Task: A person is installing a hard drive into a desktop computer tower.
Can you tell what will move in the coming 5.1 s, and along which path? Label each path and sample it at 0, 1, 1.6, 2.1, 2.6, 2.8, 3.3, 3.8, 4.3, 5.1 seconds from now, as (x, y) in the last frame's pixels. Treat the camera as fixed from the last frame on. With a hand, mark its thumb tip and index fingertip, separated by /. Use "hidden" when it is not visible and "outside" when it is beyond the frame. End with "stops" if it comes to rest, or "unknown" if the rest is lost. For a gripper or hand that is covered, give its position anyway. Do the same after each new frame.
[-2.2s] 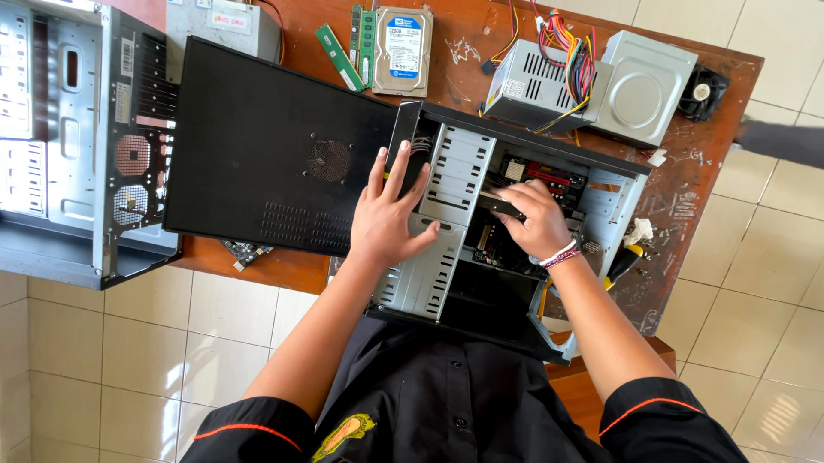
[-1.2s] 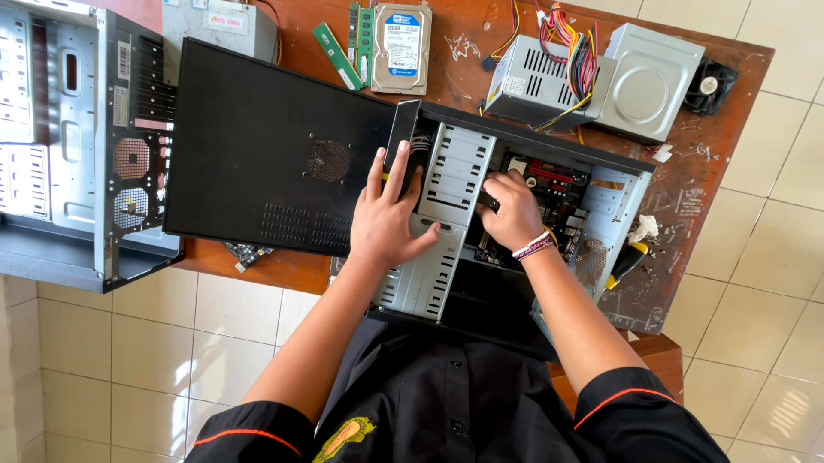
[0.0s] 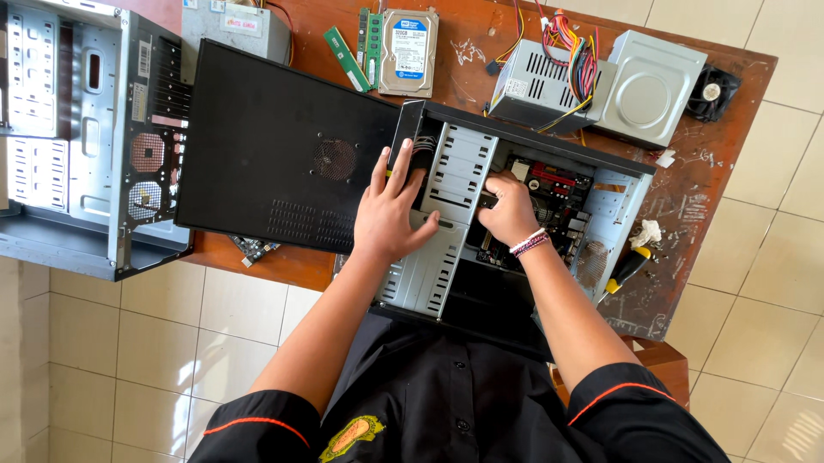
left hand: (436, 216)/(423, 170) (441, 214)/(423, 172) (441, 215)/(430, 168) (441, 214)/(427, 168) (440, 218)/(419, 170) (442, 219)/(420, 169) (447, 224)/(419, 171) stops
right hand: (476, 205)/(485, 203) (473, 213)/(480, 195) (485, 206)/(494, 204) (490, 209)/(492, 205) (484, 208)/(485, 203) (485, 206)/(485, 201) (482, 208)/(484, 204) (495, 184)/(492, 189) (458, 202)/(492, 201) (453, 204)/(483, 210)

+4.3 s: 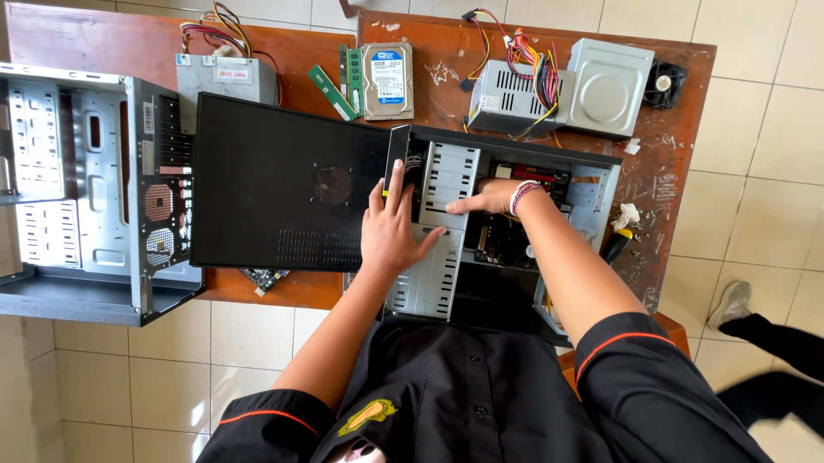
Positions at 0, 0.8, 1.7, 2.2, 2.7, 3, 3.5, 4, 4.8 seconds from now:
black and silver hard drive with yellow cable: hidden hidden (490, 205) (502, 209) (507, 217) (504, 220) stops
left hand: (441, 229)/(409, 188) (444, 232)/(410, 189) (442, 231)/(421, 194) (438, 228)/(419, 209) stops
right hand: (449, 209)/(479, 204) (445, 212)/(472, 213) (488, 214)/(483, 199) (513, 220)/(509, 203) (521, 225)/(517, 208) (515, 234)/(512, 217) (516, 227)/(513, 212) (512, 235)/(509, 216) (503, 228)/(502, 215)

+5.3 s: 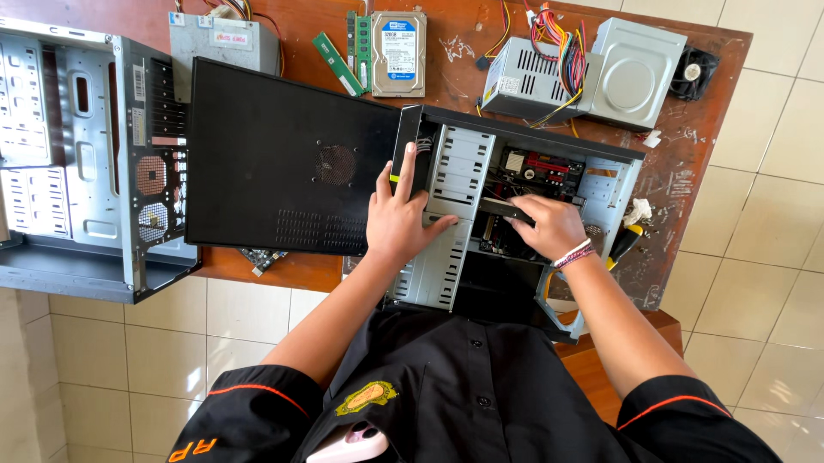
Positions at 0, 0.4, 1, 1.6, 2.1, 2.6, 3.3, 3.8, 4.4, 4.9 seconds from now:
black and silver hard drive with yellow cable: (506, 208) (504, 212) (511, 207) (562, 207) (579, 233) (555, 219) (510, 210) stops
left hand: (453, 220)/(422, 201) (453, 219)/(423, 201) (449, 217)/(424, 181) (495, 232)/(507, 202) (462, 233)/(469, 199) (462, 235)/(476, 197) (450, 211)/(456, 167) (436, 211)/(420, 189) (433, 203)/(420, 201) (431, 202)/(421, 200)
right hand: (512, 220)/(511, 206) (510, 225)/(511, 210) (521, 218)/(522, 205) (579, 224)/(590, 222) (586, 247)/(595, 249) (560, 231)/(570, 226) (518, 222)/(519, 209) (507, 216)/(507, 206) stops

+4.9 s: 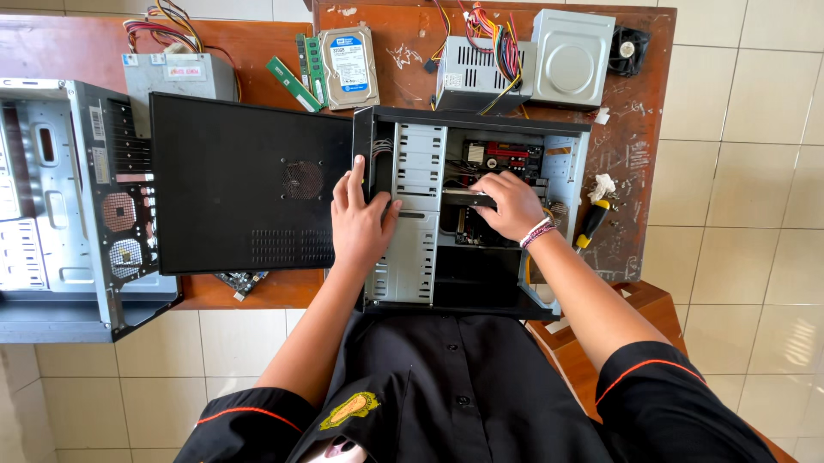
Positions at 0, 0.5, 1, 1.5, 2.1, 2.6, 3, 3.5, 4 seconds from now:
black and silver hard drive with yellow cable: (470, 199) (475, 195) (472, 194) (465, 196) (461, 196) (460, 196) (460, 201) (455, 204) (449, 203)
right hand: (473, 205)/(477, 195) (484, 202)/(489, 191) (484, 200)/(488, 191) (473, 205)/(476, 195) (465, 204)/(466, 193) (464, 203)/(464, 194) (466, 208)/(467, 197) (454, 208)/(456, 198) (446, 203)/(447, 196)

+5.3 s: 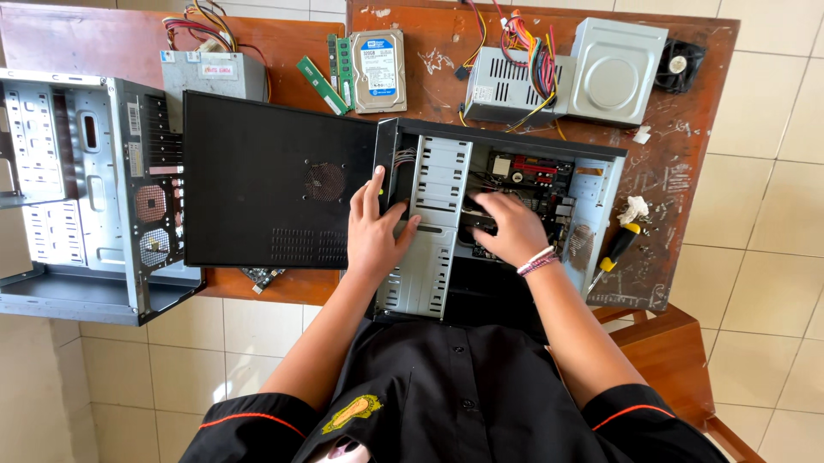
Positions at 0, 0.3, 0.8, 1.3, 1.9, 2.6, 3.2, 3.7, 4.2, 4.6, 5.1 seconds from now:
black and silver hard drive with yellow cable: (479, 219) (491, 213) (536, 193) (512, 192) (578, 258) (651, 263) (551, 253) (525, 219) (502, 194) (505, 202) (505, 211)
left hand: (416, 215)/(405, 206) (418, 218)/(405, 207) (430, 231)/(427, 210) (514, 248)/(501, 172) (528, 282)/(580, 227) (512, 267)/(509, 234) (445, 190)/(445, 175) (433, 176)/(415, 167) (415, 163)/(415, 168) (422, 162)/(415, 165) (427, 150)/(419, 154)
right hand: (475, 229)/(473, 202) (498, 226)/(497, 210) (541, 211)/(552, 202) (486, 272)/(515, 237) (598, 263)/(584, 235) (729, 295)/(664, 263) (591, 274)/(575, 268) (554, 225)/(545, 226) (530, 193)/(521, 194) (523, 207)/(516, 203) (505, 226)/(512, 204)

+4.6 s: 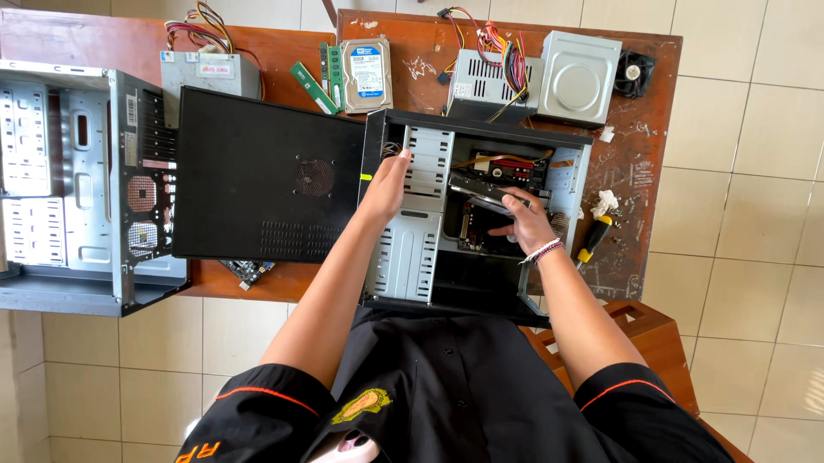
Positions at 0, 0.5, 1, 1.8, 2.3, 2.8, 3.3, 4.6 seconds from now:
black and silver hard drive with yellow cable: (487, 193) (487, 199) (483, 204) (479, 202) (470, 206) (460, 201) stops
left hand: (409, 146)/(402, 155) (414, 136)/(406, 146) (405, 135)/(402, 149) (416, 132)/(406, 154) (421, 150)/(397, 155) (415, 172)/(391, 171) (403, 166)/(394, 169) (403, 205)/(385, 189)
right hand: (503, 196)/(497, 194) (488, 212)/(493, 193) (489, 221)/(486, 199) (488, 214)/(482, 195) (470, 215)/(464, 197) (447, 209)/(444, 190) (444, 208)/(444, 191) (456, 210)/(458, 200)

